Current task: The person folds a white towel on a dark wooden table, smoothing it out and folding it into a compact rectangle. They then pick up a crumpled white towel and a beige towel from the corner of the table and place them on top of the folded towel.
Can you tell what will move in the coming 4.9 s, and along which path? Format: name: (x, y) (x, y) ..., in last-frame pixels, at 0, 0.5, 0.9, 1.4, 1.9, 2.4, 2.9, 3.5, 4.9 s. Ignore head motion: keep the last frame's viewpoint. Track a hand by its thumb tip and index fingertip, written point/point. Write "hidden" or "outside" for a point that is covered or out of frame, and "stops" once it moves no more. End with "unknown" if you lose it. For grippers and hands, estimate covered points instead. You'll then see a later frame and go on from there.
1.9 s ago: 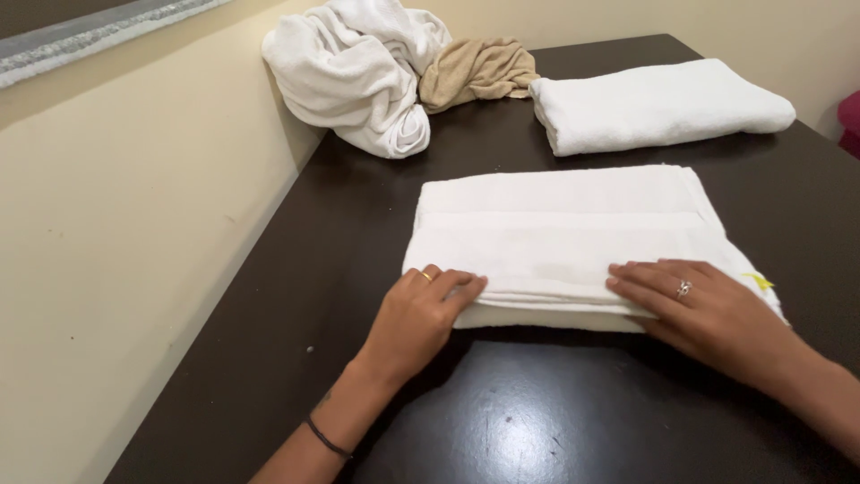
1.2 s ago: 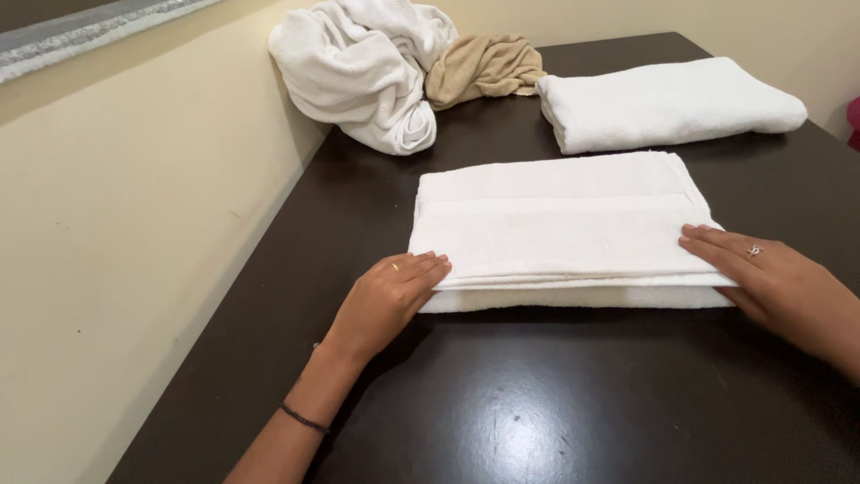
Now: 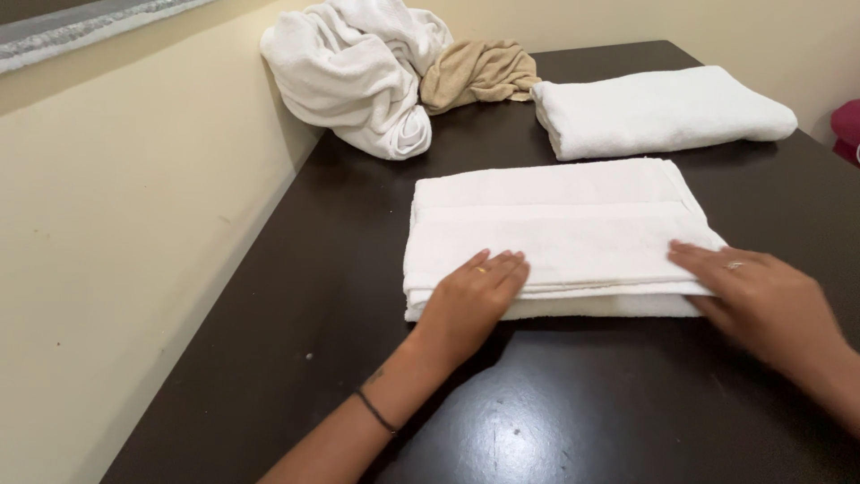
folded white towel with yellow tag: (554, 238) (567, 253) (545, 272) (539, 266) (547, 254) (550, 249) (534, 243) (535, 245) (530, 257)
left hand: (503, 287)/(522, 265) (440, 278)/(460, 249) (583, 383)/(606, 351) (567, 353)/(585, 336) (500, 351)/(499, 315) (523, 351)/(534, 311) (455, 346)/(471, 292) (467, 366)/(468, 300) (441, 310)/(446, 270)
right hand: (681, 301)/(667, 250) (676, 328)/(683, 294) (650, 366)/(630, 339) (711, 287)/(697, 254) (653, 333)/(660, 307) (686, 331)/(661, 288) (666, 336)/(643, 287) (673, 332)/(647, 285) (635, 384)/(606, 361)

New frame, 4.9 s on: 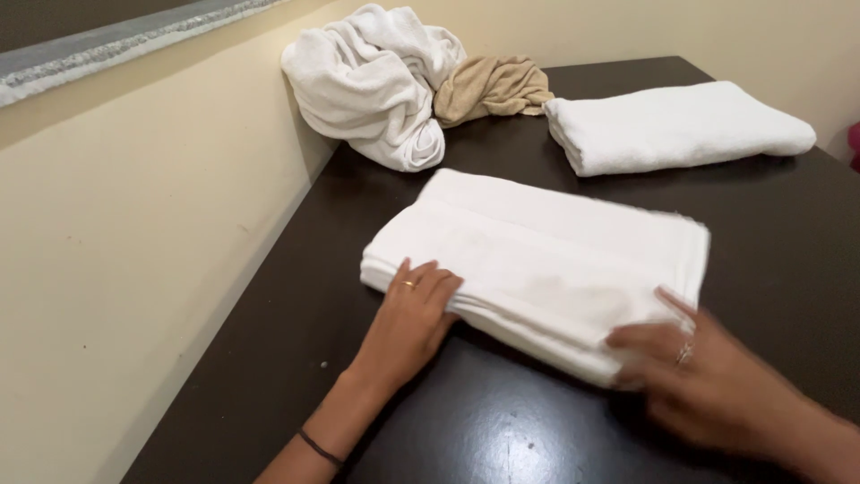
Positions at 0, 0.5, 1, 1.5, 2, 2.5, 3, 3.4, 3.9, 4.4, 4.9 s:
folded white towel with yellow tag: (544, 269) (547, 278) (547, 280) (548, 278) (552, 280) (551, 279) (553, 280) (551, 288) (567, 320) (549, 305) (540, 310)
left hand: (456, 320)/(461, 280) (523, 361)/(517, 334) (454, 317)/(457, 305) (477, 355)/(467, 309) (445, 302)/(446, 286) (460, 352)/(449, 335) (442, 295)/(426, 302) (527, 402)/(484, 370) (530, 458)/(532, 342) outside/(580, 379) (470, 333)/(475, 295)
right hand: (651, 398)/(622, 374) (680, 341)/(677, 312) (683, 317)/(679, 298) (672, 359)/(674, 316) (702, 301)/(691, 298) (687, 348)/(681, 318) (707, 315)/(695, 301) (696, 335)/(677, 294) (657, 343)/(669, 315) (656, 330)/(659, 270) (630, 425)/(606, 356)

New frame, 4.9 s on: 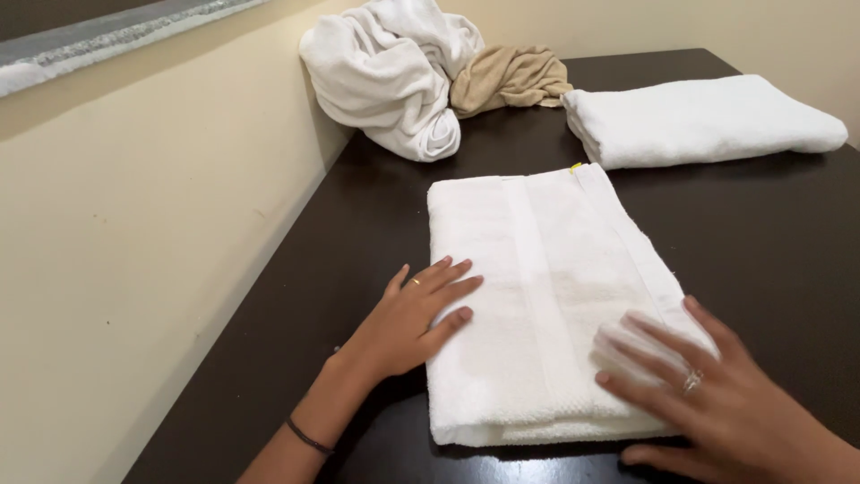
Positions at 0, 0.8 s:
folded white towel with yellow tag: (551, 302) (581, 319)
left hand: (480, 322)/(485, 286) (573, 453)/(590, 369)
right hand: (638, 419)/(616, 350) (725, 309)/(696, 294)

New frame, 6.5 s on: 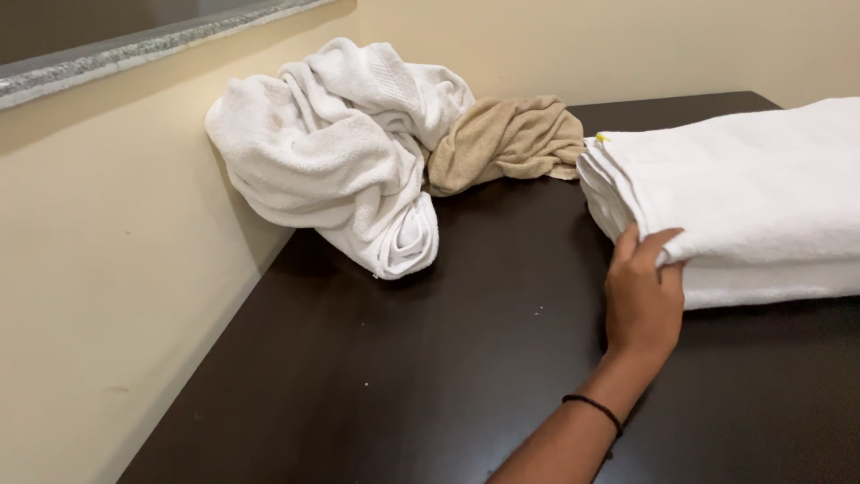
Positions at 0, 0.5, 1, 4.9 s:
left hand: (687, 261)/(690, 230) (708, 314)/(737, 253) (722, 336)/(717, 253) (665, 272)/(649, 262)

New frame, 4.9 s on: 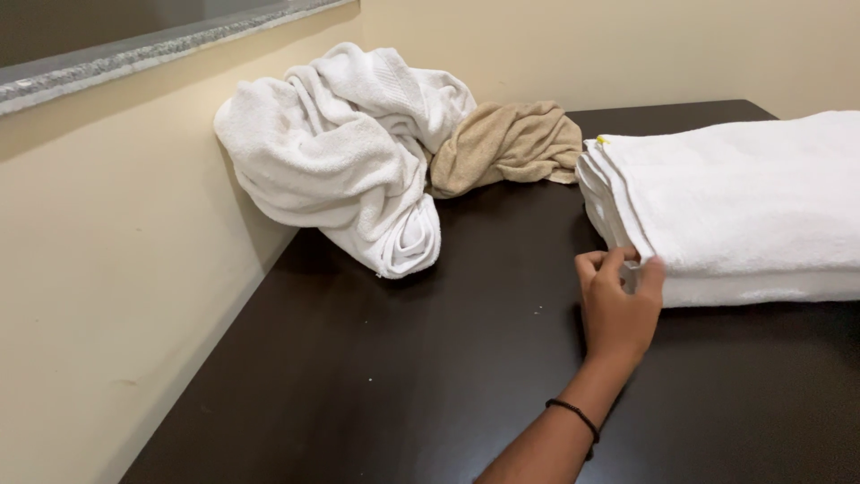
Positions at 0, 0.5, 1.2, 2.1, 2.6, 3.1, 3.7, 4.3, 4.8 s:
crumpled white towel: (344, 153) (344, 153) (344, 153) (352, 153) (357, 170) (348, 163) (391, 261) (480, 317) (474, 322)
crumpled beige towel: (505, 145) (505, 145) (505, 145) (505, 145) (513, 140) (495, 120) (733, 343) stops
left hand: (655, 269)/(640, 260) (676, 271)/(644, 267) (689, 273)/(648, 266) (410, 256)/(410, 235) (437, 267)/(437, 269) (469, 286)/(460, 273) (456, 332)/(471, 276) (458, 364)/(463, 322) (496, 412)/(498, 370)

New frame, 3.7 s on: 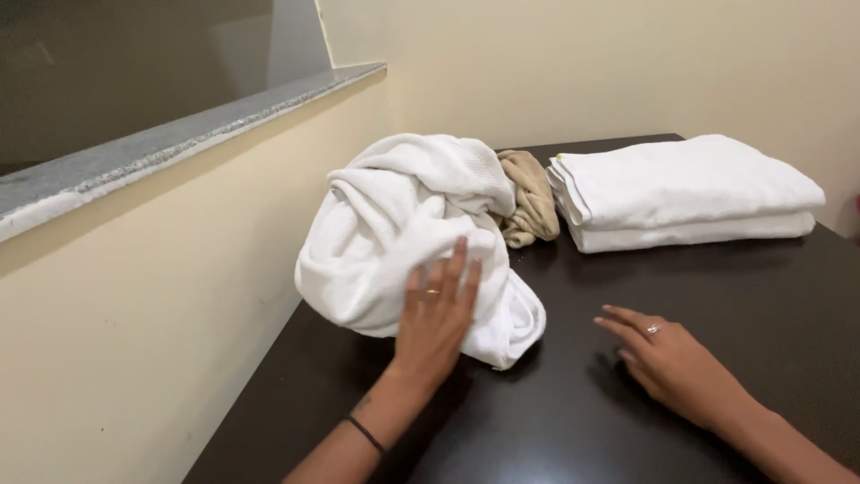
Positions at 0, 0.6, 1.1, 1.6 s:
crumpled white towel: (413, 242) (481, 277) stops
left hand: (464, 307)/(474, 257) (466, 326)/(470, 295) (498, 358)/(498, 329) (493, 353)/(490, 318)
right hand: (624, 358)/(599, 314) (527, 421)/(495, 380) (515, 378)/(502, 338) (521, 361)/(517, 315)

